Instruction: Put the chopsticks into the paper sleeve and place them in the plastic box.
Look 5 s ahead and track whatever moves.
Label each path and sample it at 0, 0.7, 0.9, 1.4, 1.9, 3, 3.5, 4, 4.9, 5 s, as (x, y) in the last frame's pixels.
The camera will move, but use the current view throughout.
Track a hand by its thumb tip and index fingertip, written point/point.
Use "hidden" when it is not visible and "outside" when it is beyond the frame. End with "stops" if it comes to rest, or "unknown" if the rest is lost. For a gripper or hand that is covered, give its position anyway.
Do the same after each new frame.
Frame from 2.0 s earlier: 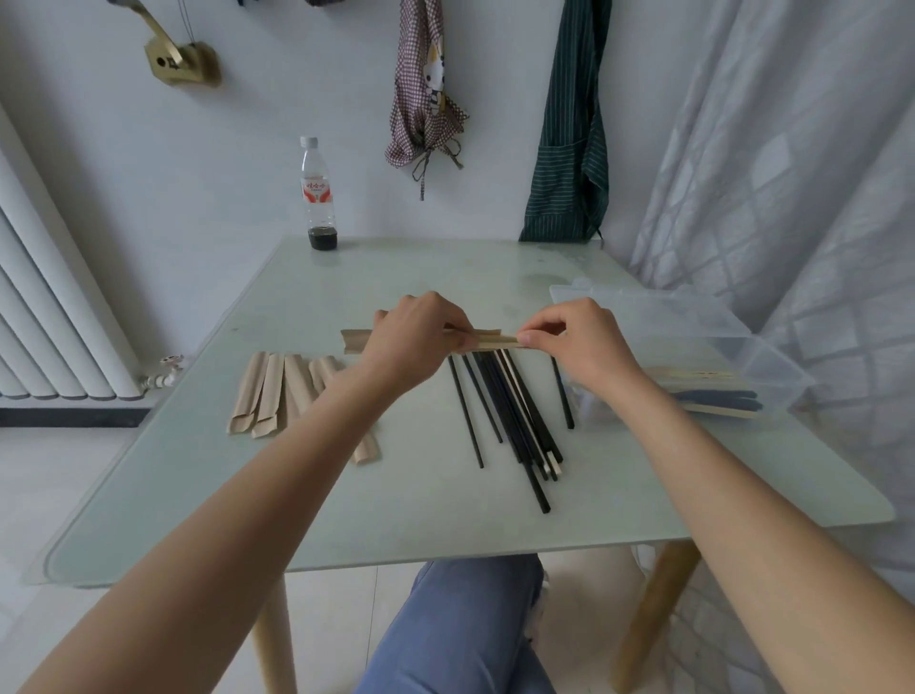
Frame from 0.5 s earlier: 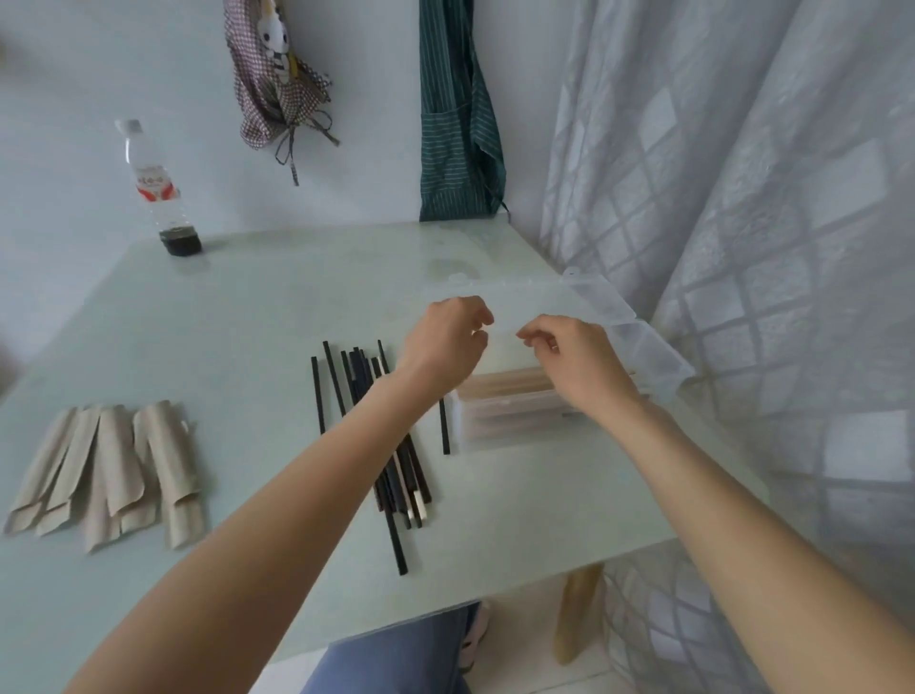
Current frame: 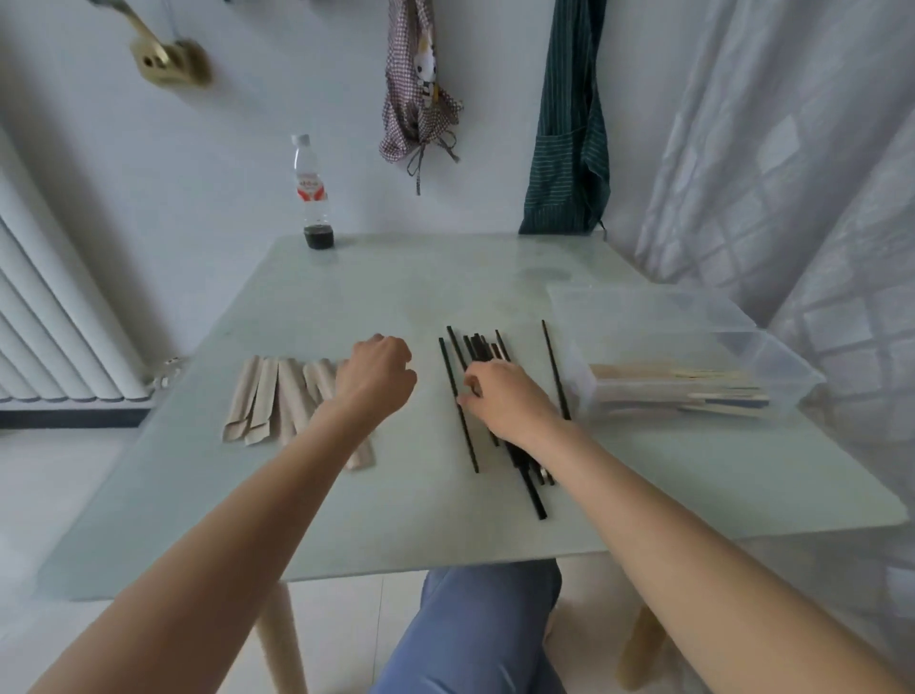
brown paper sleeve: (323, 384) (333, 402) (342, 371) (339, 357) (343, 370) (363, 406) (367, 404) (364, 402) (345, 377) (347, 379)
black chopstick: (459, 405) (428, 384) (439, 349) (474, 318) (513, 307) (473, 274) (476, 296) (452, 326) (398, 333) (401, 336)
left hand: (401, 367)/(403, 353) (353, 394)/(364, 387) (365, 370)/(358, 362) (349, 328)/(340, 332) (322, 315)/(363, 322) (415, 354)/(416, 392) (422, 345)/(419, 386) (425, 348)/(417, 387) (394, 338)/(401, 362) (395, 339)/(403, 361)
right hand: (464, 389)/(468, 388) (430, 400)/(431, 417) (434, 376)/(427, 388) (432, 344)/(431, 335) (468, 322)/(468, 319) (425, 320)/(423, 328) (454, 304)/(447, 307) (451, 318)/(449, 323) (474, 395)/(480, 405) (488, 398)/(481, 408)

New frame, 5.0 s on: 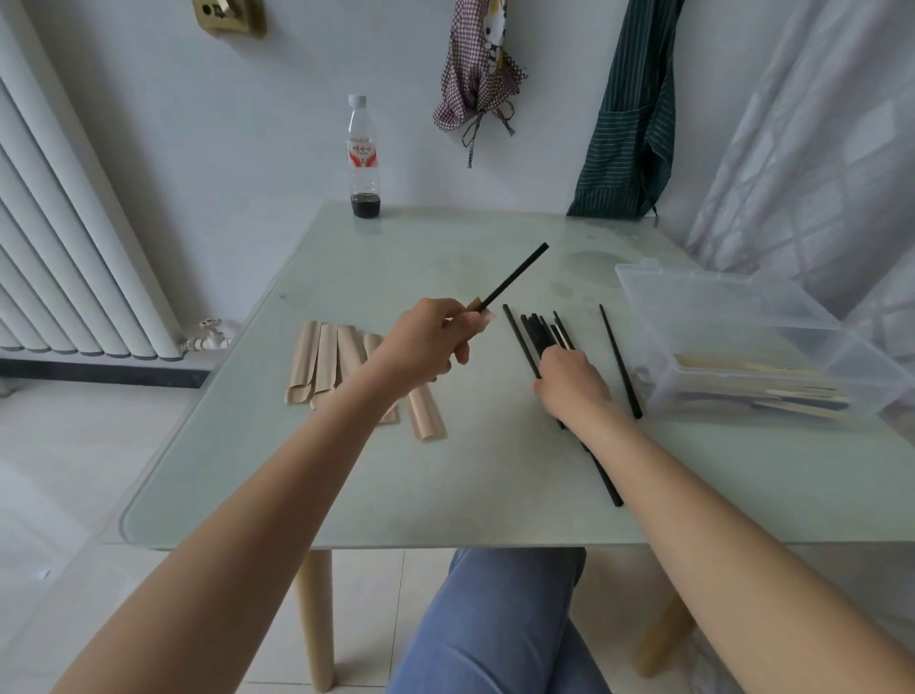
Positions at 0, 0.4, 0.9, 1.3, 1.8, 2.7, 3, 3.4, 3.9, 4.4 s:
brown paper sleeve: (429, 348) (422, 351) (420, 371) (425, 358) (416, 357) (429, 351) (450, 345) (495, 333) (632, 321) (734, 348)
black chopstick: (478, 308) (464, 316) (468, 323) (479, 322) (470, 337) (482, 335) (502, 334) (546, 326) (674, 317) (777, 353)
black chopstick: (533, 365) (510, 359) (574, 265) (566, 260) (564, 295) (543, 318) (560, 320) (575, 324) (713, 310) (813, 344)
left hand: (476, 310)/(479, 334) (457, 320)/(470, 338) (457, 334)/(469, 351) (461, 332)/(476, 350) (458, 340)/(469, 358) (474, 338)/(483, 359) (492, 335)/(499, 355) (533, 326)/(542, 348) (678, 313)/(675, 324) (740, 337)/(734, 335)
right hand: (555, 379)/(548, 389) (507, 370)/(508, 373) (516, 289)/(514, 294) (500, 298)/(504, 306) (495, 312)/(493, 317) (501, 311)/(497, 317) (531, 306)/(529, 311) (581, 300)/(578, 307) (716, 309)/(699, 310) (802, 362)/(784, 356)

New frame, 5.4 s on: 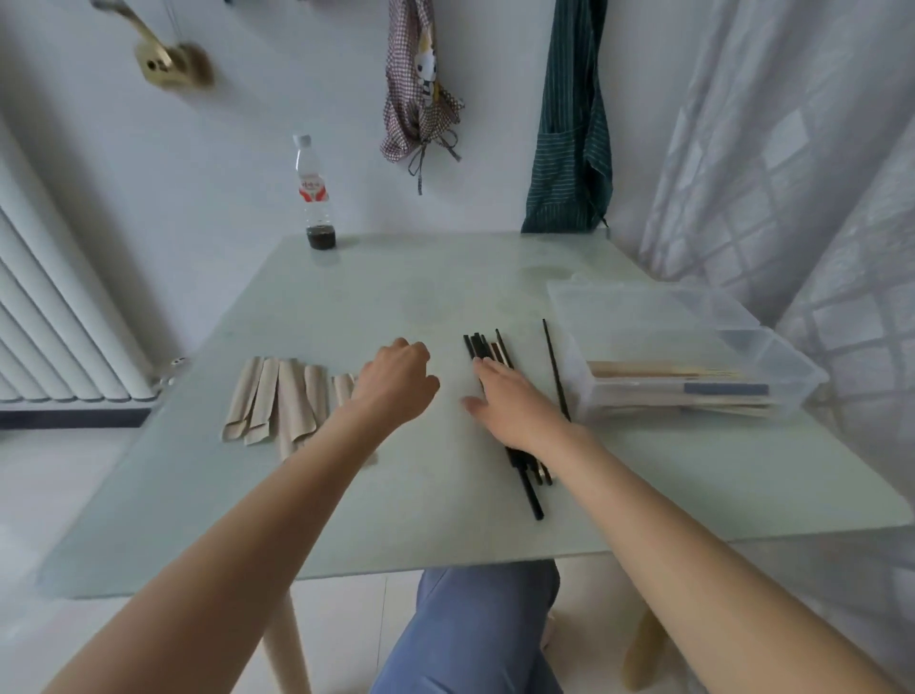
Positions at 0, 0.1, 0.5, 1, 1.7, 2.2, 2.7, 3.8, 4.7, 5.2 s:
brown paper sleeve: (350, 412) (350, 412) (345, 420) (357, 423) (339, 350) (368, 365) (363, 377) stops
black chopstick: hidden (487, 391) (466, 391) (430, 413) (444, 313) (461, 311) (485, 304) (452, 312) (416, 350) (413, 353)
left hand: (431, 373)/(421, 357) (412, 403)/(384, 394) (405, 446)/(358, 444) (393, 429)/(359, 423) (360, 355)/(360, 353) (380, 356)/(403, 354) (373, 347)/(396, 357) (391, 355)/(402, 378) (395, 356)/(404, 380) (395, 366)/(402, 384)
right hand: (464, 394)/(475, 355) (452, 412)/(479, 374) (475, 420)/(455, 401) (431, 420)/(427, 422) (419, 323)/(419, 325) (443, 314)/(440, 319) (466, 305)/(461, 311) (429, 316)/(425, 328) (424, 334)/(421, 339) (484, 372)/(488, 361)

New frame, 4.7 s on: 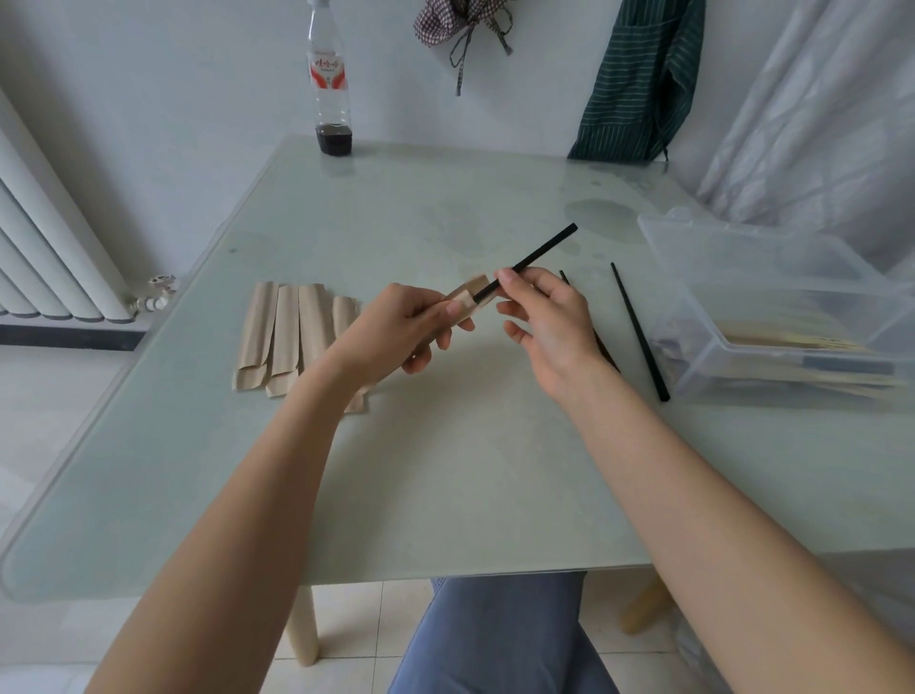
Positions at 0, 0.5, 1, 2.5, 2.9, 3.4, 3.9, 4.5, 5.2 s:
brown paper sleeve: (426, 326) (424, 324) (422, 322) (417, 321) (423, 329) (425, 329) (427, 331) (429, 327) (465, 302)
black chopstick: (489, 289) (482, 293) (478, 290) (477, 295) (480, 307) (480, 308) (482, 310) (483, 308) (540, 293)
black chopstick: hidden hidden (604, 414) (607, 251) (595, 241) (576, 270) (551, 286) (534, 293) (551, 290)
left hand: (464, 296)/(470, 327) (458, 308)/(464, 332) (456, 304)/(462, 327) (450, 312)/(463, 319) (458, 316)/(469, 329) (462, 316)/(475, 326) (461, 316)/(475, 323) (463, 312)/(475, 323) (504, 297)/(520, 307)
right hand: (501, 269)/(496, 276) (557, 322)/(559, 309) (582, 333)/(574, 317) (528, 283)/(504, 275) (519, 280)/(511, 280) (507, 286)/(511, 287) (506, 290)/(507, 290) (517, 284)/(516, 286) (580, 274)/(576, 268)

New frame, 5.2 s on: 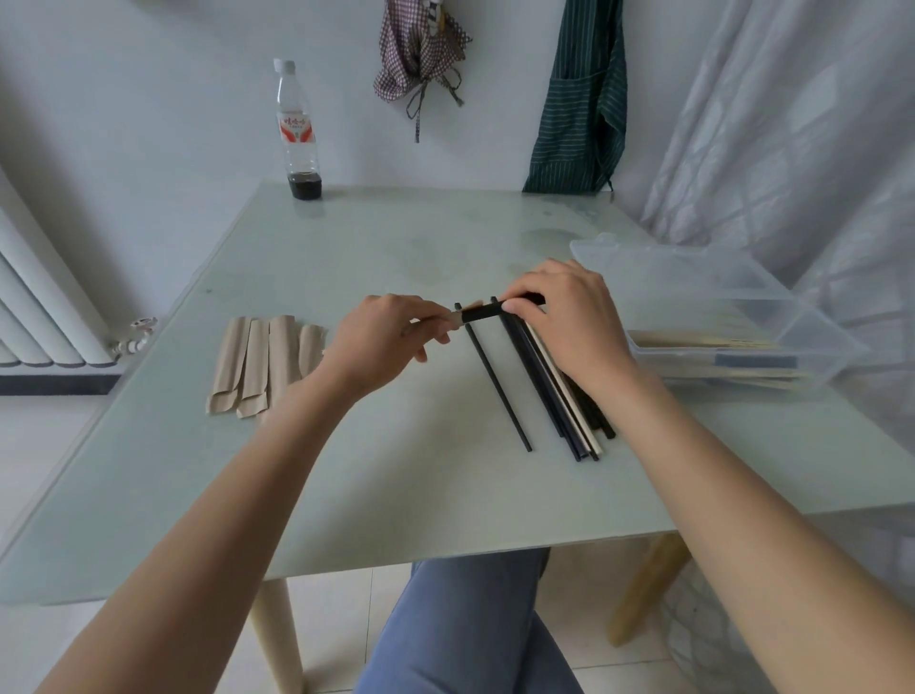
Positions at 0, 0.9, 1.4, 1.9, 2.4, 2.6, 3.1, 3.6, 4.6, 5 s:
brown paper sleeve: (407, 325) (666, 313) (664, 331) stops
black chopstick: (469, 313) (731, 316) (721, 335) (716, 342) stops
black chopstick: (479, 310) (733, 313) (722, 333) (719, 340) stops
brown paper sleeve: (283, 358) (283, 358) (283, 358) (283, 358) (283, 358) (283, 358) (276, 365) (281, 336) (302, 346) (311, 315)
black chopstick: (495, 378) (495, 378) (495, 378) (495, 378) (495, 378) (458, 392) (366, 388) (400, 295) (470, 277) (471, 291)
left hand: (443, 319)/(458, 327) (676, 309)/(670, 316) (660, 326)/(667, 331) (576, 277)/(584, 272) (382, 369)/(345, 337) (351, 382)/(322, 366) (278, 356)/(271, 345) (281, 340)/(275, 355) (320, 319)/(318, 330) (301, 287)/(320, 287)
right hand: (504, 296)/(503, 291) (766, 320)/(735, 321) (747, 336)/(709, 333) (655, 286)/(629, 275) (484, 380)/(463, 364) (472, 375)/(453, 351) (365, 375)/(362, 368) (391, 292)/(397, 298) (458, 270)/(459, 282) (461, 286)/(465, 296)

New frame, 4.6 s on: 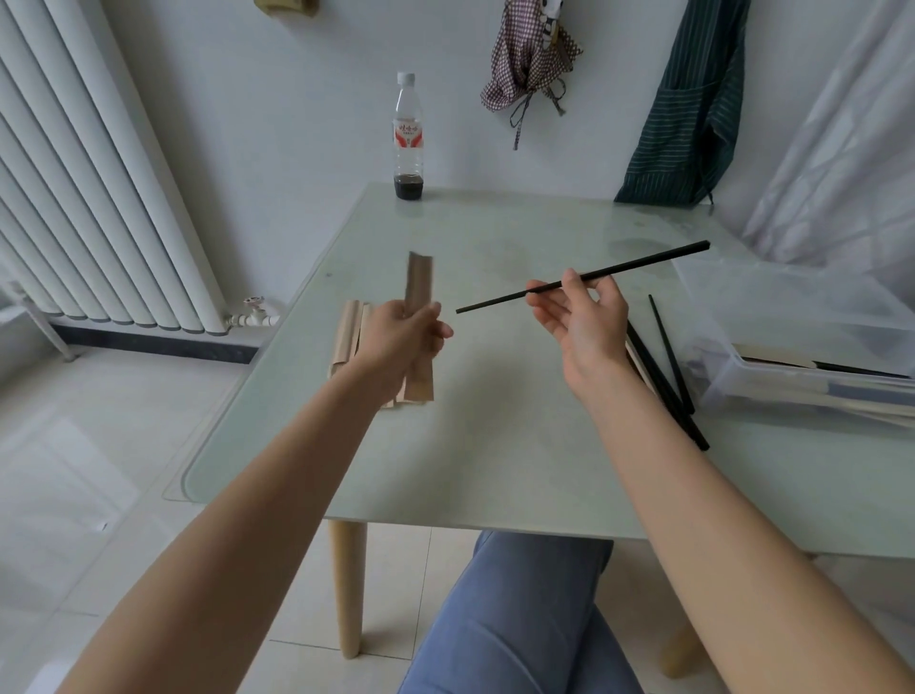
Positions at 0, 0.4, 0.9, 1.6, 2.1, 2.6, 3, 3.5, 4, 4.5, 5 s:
brown paper sleeve: (417, 328) (427, 301) (418, 300) (424, 293) (433, 291) (450, 291) (447, 308) (444, 304) (444, 303) (430, 307) (430, 302)
black chopstick: (583, 278) (582, 290) (589, 289) (583, 298) (535, 297) (512, 296) (502, 321) (497, 328) (498, 329) (492, 321) (493, 310)
black chopstick: hidden hidden hidden hidden hidden hidden hidden hidden (643, 371) (630, 271) (611, 291)
left hand: (437, 305)/(436, 315) (423, 275)/(442, 277) (438, 281)/(439, 266) (467, 298)/(469, 297) (478, 296)/(478, 294) (495, 295)/(499, 295) (484, 312)/(488, 314) (481, 315)/(484, 315) (485, 317)/(487, 317) (475, 314)/(478, 314) (475, 305)/(476, 302)
right hand: (570, 271)/(571, 281) (571, 285)/(575, 295) (576, 284)/(576, 291) (560, 290)/(564, 293) (551, 291)/(550, 290) (585, 291)/(585, 294) (625, 324)/(615, 342) (636, 363)/(627, 352) (641, 356)/(627, 350) (594, 278)/(605, 276) (567, 291)/(570, 297)

